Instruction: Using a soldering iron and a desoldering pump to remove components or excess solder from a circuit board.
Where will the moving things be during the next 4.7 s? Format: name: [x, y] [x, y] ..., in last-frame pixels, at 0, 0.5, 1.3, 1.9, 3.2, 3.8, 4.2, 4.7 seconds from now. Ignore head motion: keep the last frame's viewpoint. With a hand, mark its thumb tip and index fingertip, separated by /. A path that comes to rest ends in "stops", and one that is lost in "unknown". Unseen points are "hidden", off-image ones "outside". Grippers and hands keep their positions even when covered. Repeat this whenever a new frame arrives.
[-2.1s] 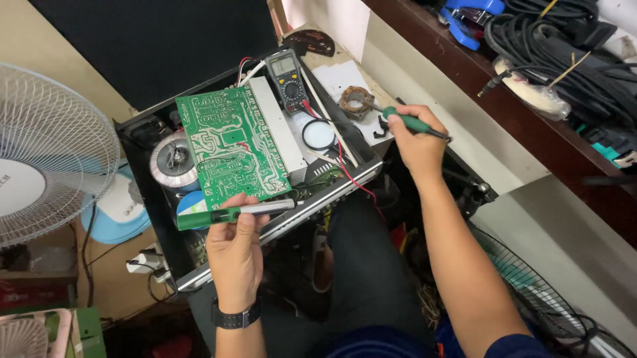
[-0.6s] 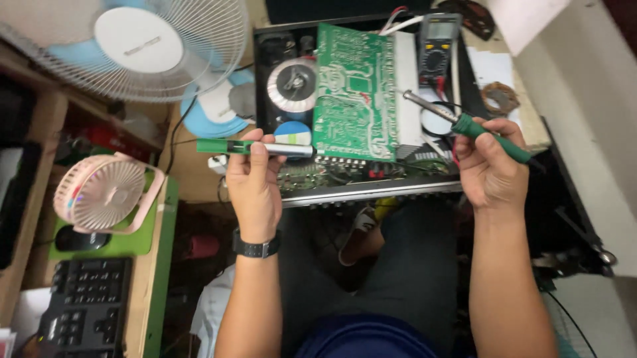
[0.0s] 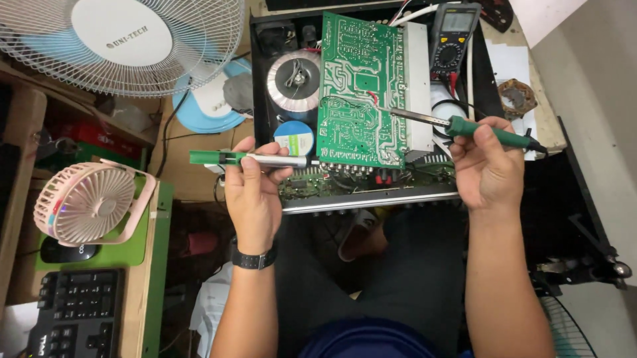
green-handled soldering iron: [464, 127] [457, 138] [451, 141] [445, 142] [466, 142] [400, 147] [407, 140] [454, 146]
green and silver desoldering pump: [251, 159] [242, 170] [250, 156] [278, 64] [306, 155] [321, 179] [325, 188] [294, 157]
left hand: [247, 161]/[252, 142] [226, 161]/[252, 146] [243, 158]/[253, 143] [278, 80]/[273, 76] [338, 153]/[334, 144] [352, 167]/[347, 162] [357, 176]/[354, 179] [320, 153]/[314, 154]
right hand: [479, 127]/[486, 125] [480, 131]/[477, 136] [470, 135]/[471, 135] [463, 141]/[465, 138] [487, 157]/[481, 138] [381, 178]/[393, 171] [386, 171]/[400, 164] [459, 155]/[466, 141]

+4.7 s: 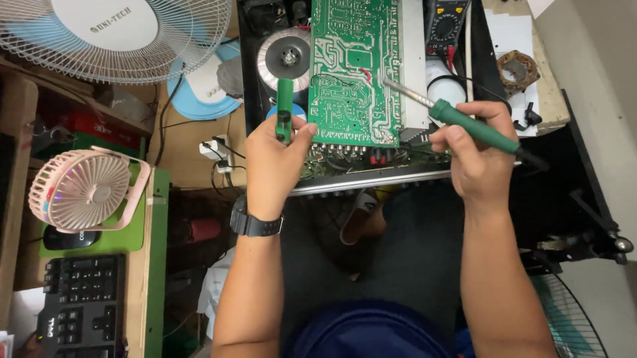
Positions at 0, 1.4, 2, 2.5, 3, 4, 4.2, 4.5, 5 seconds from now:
green-handled soldering iron: [448, 114] [437, 105] [434, 106] [433, 105] [433, 105] [439, 106] [439, 109] stops
green and silver desoldering pump: [284, 131] [308, 110] [306, 110] [310, 111] [310, 111] [304, 109] stops
left hand: [309, 126]/[304, 128] [319, 109]/[312, 107] [317, 109]/[312, 107] [320, 109]/[313, 107] [320, 108]/[313, 109] [319, 103]/[310, 111] stops
right hand: [452, 123]/[460, 108] [451, 100]/[451, 100] [448, 99]/[448, 100] [447, 99]/[447, 99] [448, 100]/[447, 99] [455, 101]/[453, 100] [454, 103]/[452, 102] stops

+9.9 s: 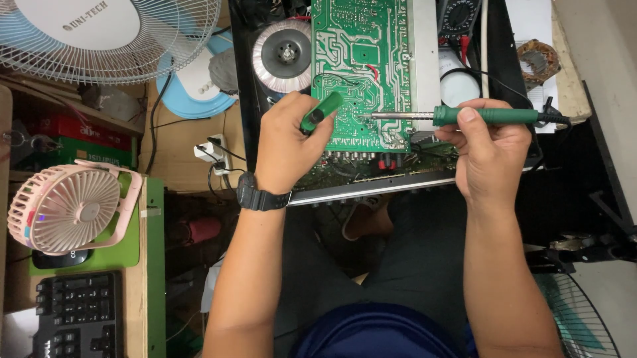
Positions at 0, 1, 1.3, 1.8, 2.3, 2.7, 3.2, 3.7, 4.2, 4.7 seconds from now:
green and silver desoldering pump: [312, 120] [315, 122] [315, 122] [308, 118] [286, 104] [276, 100] [244, 87] [251, 88] [245, 93] [283, 84]
left hand: [330, 114]/[320, 122] [334, 116]/[325, 120] [334, 117]/[326, 119] [329, 111]/[319, 117] [299, 93]/[290, 115] [287, 93]/[281, 93] [270, 84]/[273, 87] [262, 96]/[269, 87] [257, 72]/[259, 65] [287, 78]/[287, 57]
right hand: [464, 110]/[463, 108] [467, 110]/[465, 108] [466, 110]/[464, 108] [466, 110]/[464, 108] [466, 111]/[466, 108] [476, 108]/[474, 106] [475, 109]/[476, 109] [474, 109]/[475, 107] [475, 109]/[475, 110] [468, 109]/[469, 109]

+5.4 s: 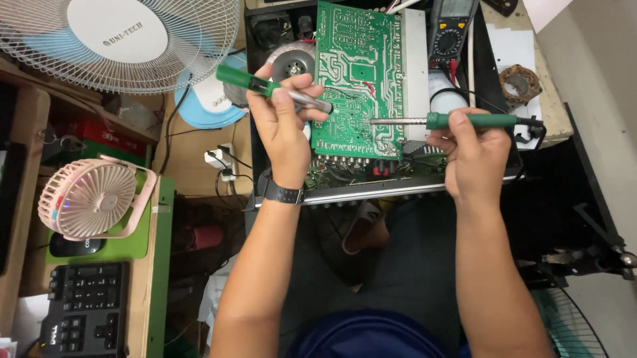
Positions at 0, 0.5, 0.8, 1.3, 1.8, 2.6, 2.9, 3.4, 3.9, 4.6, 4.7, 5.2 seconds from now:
green and silver desoldering pump: [279, 92] [287, 92] [288, 93] [288, 93] [299, 94] [302, 95] [303, 94] [305, 95] [309, 95] [311, 95] [312, 95] [316, 95]
left hand: [278, 93]/[270, 68] [287, 97]/[291, 79] [286, 97]/[292, 80] [287, 96]/[293, 79] [302, 98]/[305, 80] [304, 99]/[310, 81] [306, 99]/[311, 81] [308, 100]/[313, 81] [313, 100]/[319, 82] [315, 102]/[321, 83] [318, 101]/[321, 82] [322, 102]/[326, 84]

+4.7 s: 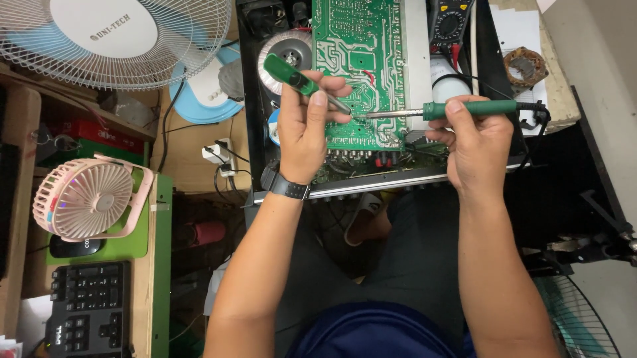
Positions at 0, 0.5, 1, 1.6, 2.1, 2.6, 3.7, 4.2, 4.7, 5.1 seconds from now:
green-handled soldering iron: [438, 110] [438, 111] [438, 111] [455, 110] [454, 109] [453, 109] [450, 111] [450, 111] [449, 111] [467, 142]
green and silver desoldering pump: [311, 87] [315, 88] [320, 90] [270, 85] [309, 136] [343, 169] [350, 184] [346, 185] [339, 181] [317, 173]
left hand: [316, 94]/[320, 74] [321, 95]/[325, 75] [327, 96]/[333, 81] [260, 84]/[274, 66] [248, 103]/[315, 158] [307, 126]/[348, 192] [345, 153]/[373, 159] [337, 159]/[361, 147] [333, 157]/[355, 140] [303, 147]/[322, 126]
right hand: [452, 101]/[452, 102] [452, 101]/[452, 102] [452, 101]/[452, 101] [476, 98]/[472, 103] [477, 98]/[473, 102] [474, 98]/[475, 100] [472, 98]/[468, 101] [474, 99]/[468, 102] [472, 98]/[467, 102] [469, 171]/[476, 159]

